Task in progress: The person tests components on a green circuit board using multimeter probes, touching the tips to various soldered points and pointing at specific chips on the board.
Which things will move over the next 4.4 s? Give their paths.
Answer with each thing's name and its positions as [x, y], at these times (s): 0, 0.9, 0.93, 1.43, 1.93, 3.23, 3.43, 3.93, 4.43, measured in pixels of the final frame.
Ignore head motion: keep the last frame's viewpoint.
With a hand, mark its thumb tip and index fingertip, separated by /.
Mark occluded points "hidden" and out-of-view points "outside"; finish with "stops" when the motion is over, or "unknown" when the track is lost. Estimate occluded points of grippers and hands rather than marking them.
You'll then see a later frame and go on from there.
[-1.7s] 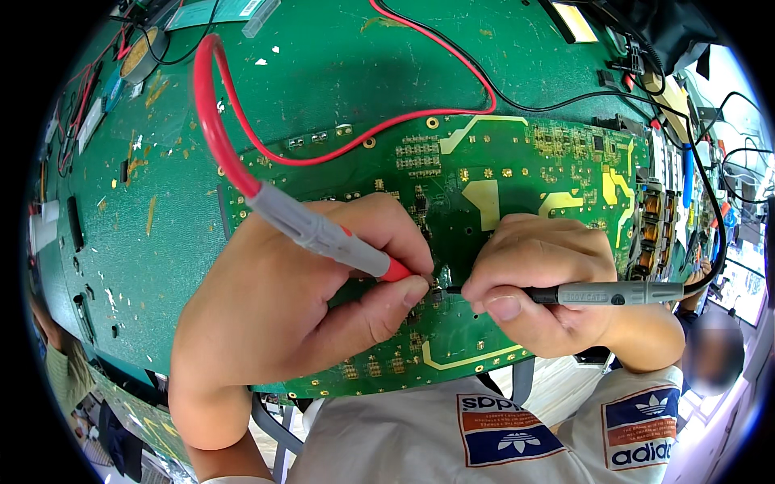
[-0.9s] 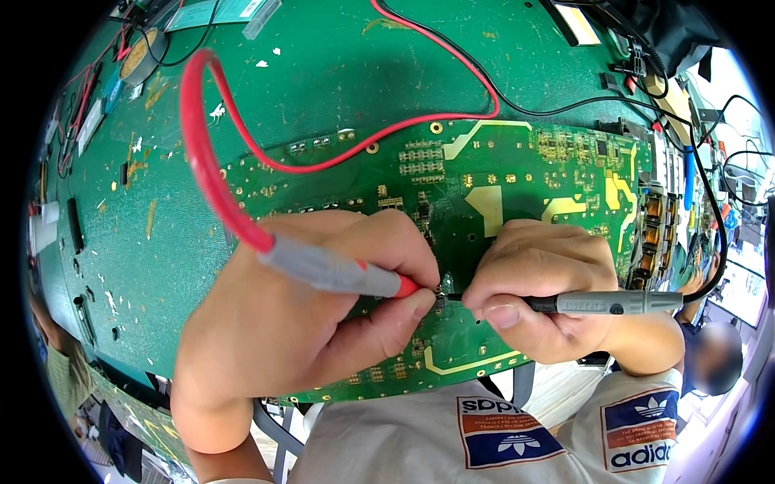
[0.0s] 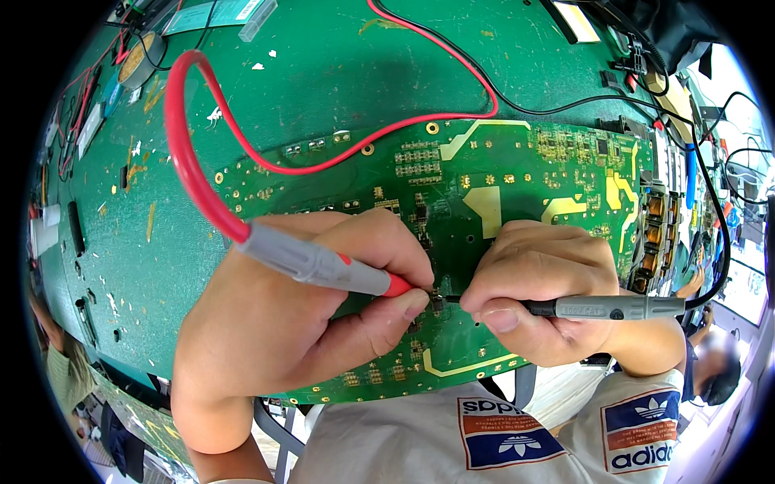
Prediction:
red and gray multimeter probe: [343, 273] [420, 296] [420, 295] [417, 287] [399, 291] [400, 290] [397, 281] [393, 285] [351, 297]
black and gray multimeter probe: [562, 309] [556, 307] [556, 307] [553, 303] [553, 298] [556, 307] [550, 297] [556, 300] [557, 298]
left hand: [421, 311]/[404, 283] [426, 316]/[436, 297] [424, 316]/[434, 296] [420, 312]/[428, 291] [412, 314]/[421, 296] [422, 312]/[425, 293] [419, 313]/[421, 296] [415, 313]/[423, 296] [412, 321]/[410, 297]

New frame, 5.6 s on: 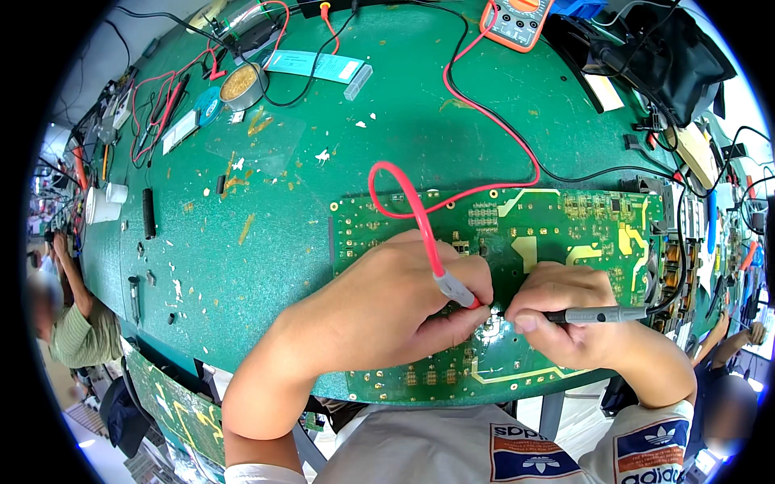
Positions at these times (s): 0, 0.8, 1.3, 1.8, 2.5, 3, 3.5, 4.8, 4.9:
red and gray multimeter probe: [460, 293] [303, 151] [325, 159] [382, 260] [416, 277] [416, 275] [417, 274] [420, 297] [422, 298]
black and gray multimeter probe: [572, 316] [609, 247] [606, 259] [590, 326] [573, 337] [568, 343] [564, 343] stops
left hand: [477, 321]/[484, 310] [317, 140]/[346, 130] [346, 147]/[371, 153] [462, 321]/[450, 274] [466, 336]/[455, 303] unknown
right hand: [512, 320]/[515, 314] [579, 259]/[554, 287] [571, 283]/[546, 296] [521, 333]/[518, 318] [509, 343]/[507, 328] [503, 346]/[503, 333] [497, 344]/[500, 329] stops

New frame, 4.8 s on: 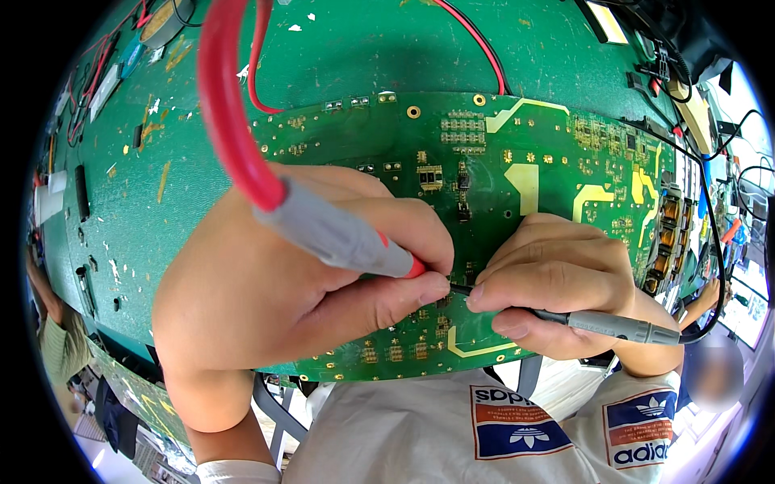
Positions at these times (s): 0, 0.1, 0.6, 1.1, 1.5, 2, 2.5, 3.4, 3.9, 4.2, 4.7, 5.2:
red and gray multimeter probe: [369, 250] [372, 253] [375, 216] [364, 234] [367, 234] [372, 207] [372, 238] [388, 215] [381, 224] [382, 217] [379, 225] [371, 208]
black and gray multimeter probe: [572, 319] [570, 321] [578, 312] [578, 311] [578, 313] [585, 306] [576, 315] [584, 305] stops
left hand: [423, 305]/[421, 267] [422, 304]/[423, 267] [430, 305]/[419, 262] [438, 311]/[427, 264] [438, 314]/[424, 264] [443, 307]/[425, 260] [440, 306]/[428, 262] [436, 301]/[422, 259] [434, 303]/[425, 262] [437, 308]/[426, 264] [434, 307]/[423, 264] [440, 303]/[419, 257]
right hand: [479, 320]/[482, 299] [484, 321]/[479, 298] [493, 315]/[485, 295] [499, 309]/[487, 291] [502, 309]/[489, 292] [503, 309]/[492, 292] [497, 311]/[484, 291] [501, 313]/[490, 287] [496, 314]/[486, 289] [500, 314]/[489, 290] [496, 313]/[487, 291] [503, 313]/[492, 298]

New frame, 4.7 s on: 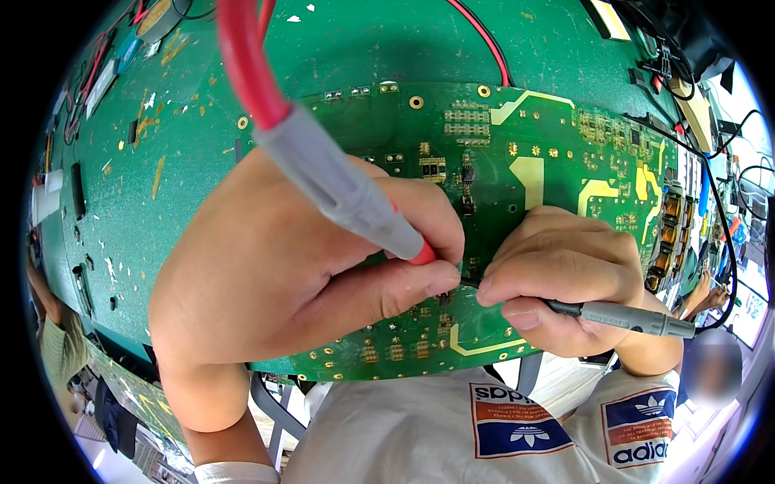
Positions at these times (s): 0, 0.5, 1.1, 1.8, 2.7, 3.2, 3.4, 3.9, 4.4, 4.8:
red and gray multimeter probe: [379, 219] [371, 202] [366, 213] [366, 167] [370, 190] [371, 188] [372, 189] [371, 221] [392, 201] hidden
black and gray multimeter probe: [585, 310] [588, 306] [588, 307] [586, 310] [585, 311] [586, 309] [587, 309] [584, 312] [576, 275] [567, 217]
left hand: [435, 305]/[425, 260] [442, 300]/[420, 252] [443, 301]/[422, 256] [434, 270]/[417, 240] [438, 294]/[424, 254] [439, 290]/[425, 251] [435, 292]/[425, 252] [438, 299]/[428, 256] [421, 262]/[433, 245] unknown
right hand: [499, 310]/[489, 288] [506, 310]/[495, 294] [507, 310]/[495, 294] [501, 313]/[491, 287] [500, 310]/[490, 284] [499, 313]/[490, 284] [501, 314]/[489, 286] [496, 311]/[489, 286] [504, 290]/[495, 278] [510, 245]/[490, 244]

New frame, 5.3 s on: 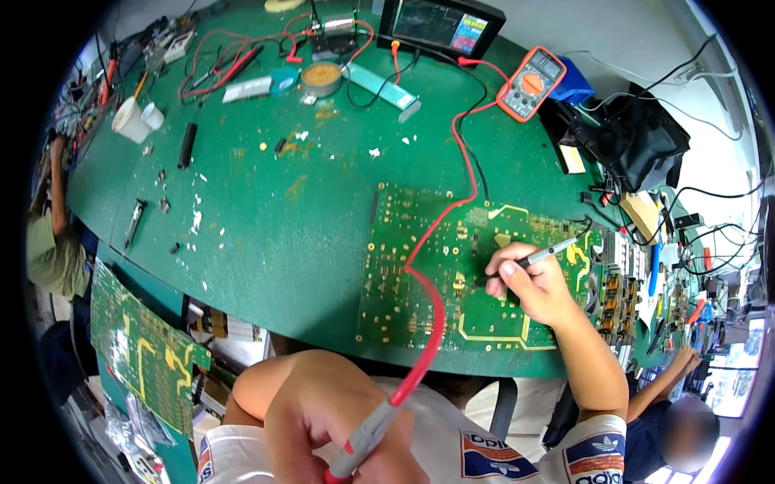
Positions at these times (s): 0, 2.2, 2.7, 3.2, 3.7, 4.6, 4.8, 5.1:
red and gray multimeter probe: [351, 454] [372, 141] [389, 145] [406, 155] [411, 166] [393, 146] stops
black and gray multimeter probe: [530, 259] [606, 268] [613, 273] [613, 271] [542, 311] [519, 321] stops
left hand: outside [390, 148]/[393, 142] [409, 155]/[408, 151] [412, 163]/[421, 166] [423, 171]/[428, 171] [395, 153]/[404, 154] stops
right hand: [502, 266]/[490, 275] [612, 263]/[595, 261] [614, 268]/[597, 266] [618, 271]/[610, 261] [523, 334]/[539, 301] [498, 320]/[502, 308] stops

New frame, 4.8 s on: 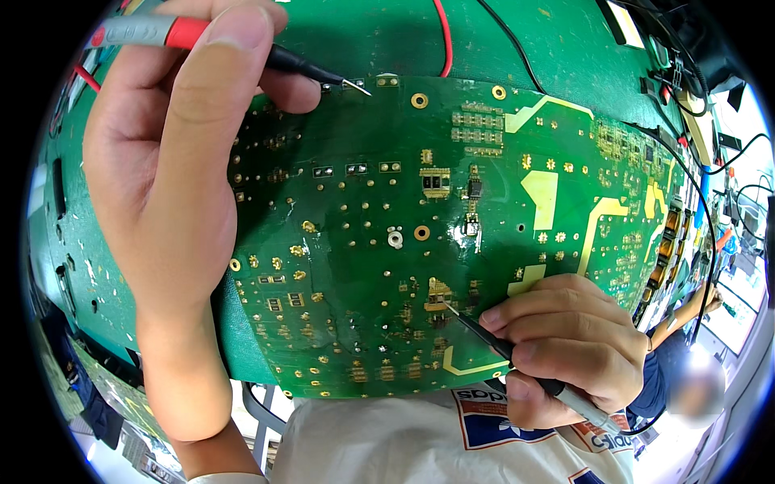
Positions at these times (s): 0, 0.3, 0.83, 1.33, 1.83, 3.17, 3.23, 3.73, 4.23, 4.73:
black and gray multimeter probe: [547, 382] [540, 386] stops
left hand: [191, 47]/[243, 30] [189, 49]/[238, 33] [194, 48]/[241, 33] [194, 49]/[241, 34] [206, 45]/[262, 27] [210, 43]/[263, 30] [207, 45]/[264, 30] [209, 41]/[266, 27] [213, 41]/[271, 27] [216, 40]/[268, 28]
right hand: [511, 354]/[520, 351] [507, 356]/[517, 352] [509, 352]/[517, 352] [510, 353]/[518, 353] [509, 348]/[514, 351] [501, 355]/[507, 359] stops

